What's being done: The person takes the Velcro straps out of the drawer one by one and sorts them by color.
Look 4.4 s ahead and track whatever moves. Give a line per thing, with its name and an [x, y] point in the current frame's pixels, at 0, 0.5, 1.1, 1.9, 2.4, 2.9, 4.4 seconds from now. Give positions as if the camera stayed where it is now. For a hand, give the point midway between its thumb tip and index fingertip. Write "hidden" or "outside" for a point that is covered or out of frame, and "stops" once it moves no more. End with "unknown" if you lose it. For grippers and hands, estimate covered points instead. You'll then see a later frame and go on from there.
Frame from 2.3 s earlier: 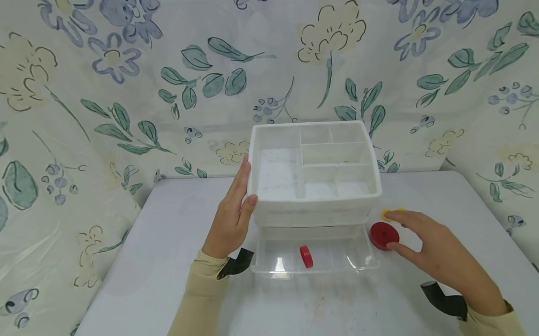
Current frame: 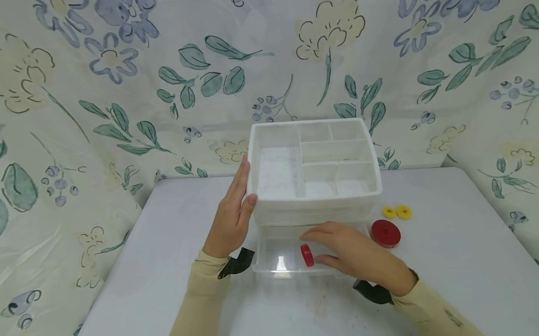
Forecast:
small red Velcro roll: [307, 255] [307, 256] [307, 254] [312, 247] [325, 244] [339, 242] [387, 231]
right hand: [295, 252] [292, 256] [292, 256] [298, 251] [313, 248] [327, 246] [372, 237]

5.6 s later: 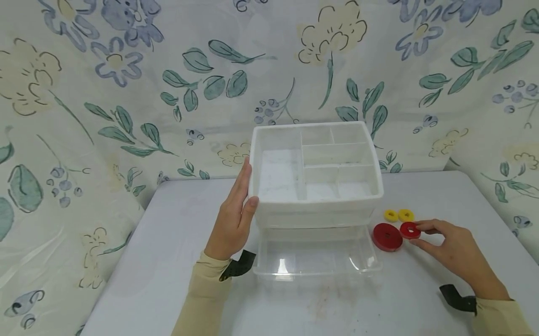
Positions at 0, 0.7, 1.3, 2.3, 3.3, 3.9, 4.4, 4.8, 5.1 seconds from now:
right hand: [397, 235] [399, 238] [400, 241] [400, 241] [398, 235] [380, 241] [358, 251] [342, 263] [327, 276]

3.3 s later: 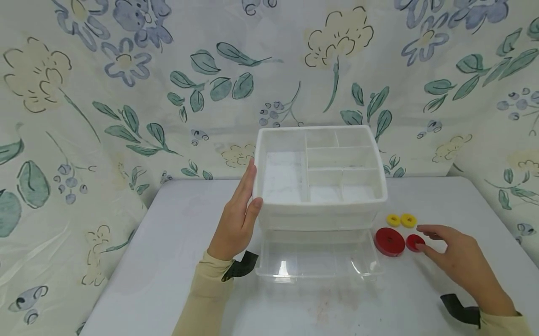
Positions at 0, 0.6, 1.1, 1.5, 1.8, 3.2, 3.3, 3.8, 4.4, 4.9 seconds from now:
right hand: [401, 240] [384, 244] [361, 254] [346, 265] [331, 278] [303, 286] [303, 285] [302, 279] [301, 272] [300, 266]

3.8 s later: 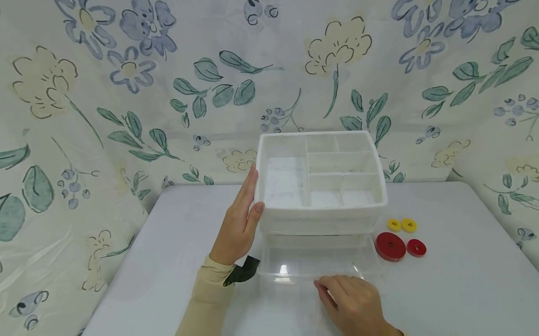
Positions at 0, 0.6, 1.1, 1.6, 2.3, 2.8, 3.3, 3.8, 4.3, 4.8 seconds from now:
clear plastic drawer: [319, 256] [320, 252] [320, 248] [320, 244] [320, 240] [319, 237] stops
right hand: [303, 283] [302, 276] [302, 270] [300, 261] [300, 252] [298, 244] [299, 242] [299, 247] [299, 258] [299, 264]

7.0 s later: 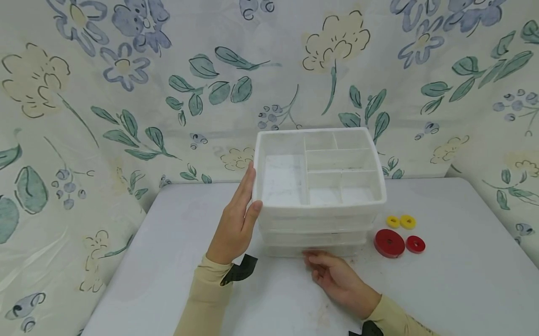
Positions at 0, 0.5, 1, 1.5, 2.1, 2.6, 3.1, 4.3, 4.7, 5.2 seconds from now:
clear plastic drawer: [316, 248] [316, 251] [316, 256] [316, 261] [316, 265] stops
right hand: [294, 252] [295, 257] [294, 265] [294, 274] [295, 283] [293, 291] [293, 293] [294, 297] [299, 287] [307, 271]

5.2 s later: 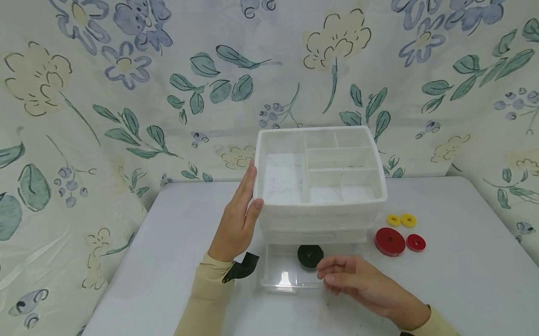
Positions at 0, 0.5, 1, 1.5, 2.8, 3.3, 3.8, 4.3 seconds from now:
right hand: [307, 269] [318, 253] [320, 250] [321, 252] [320, 262] [322, 265] stops

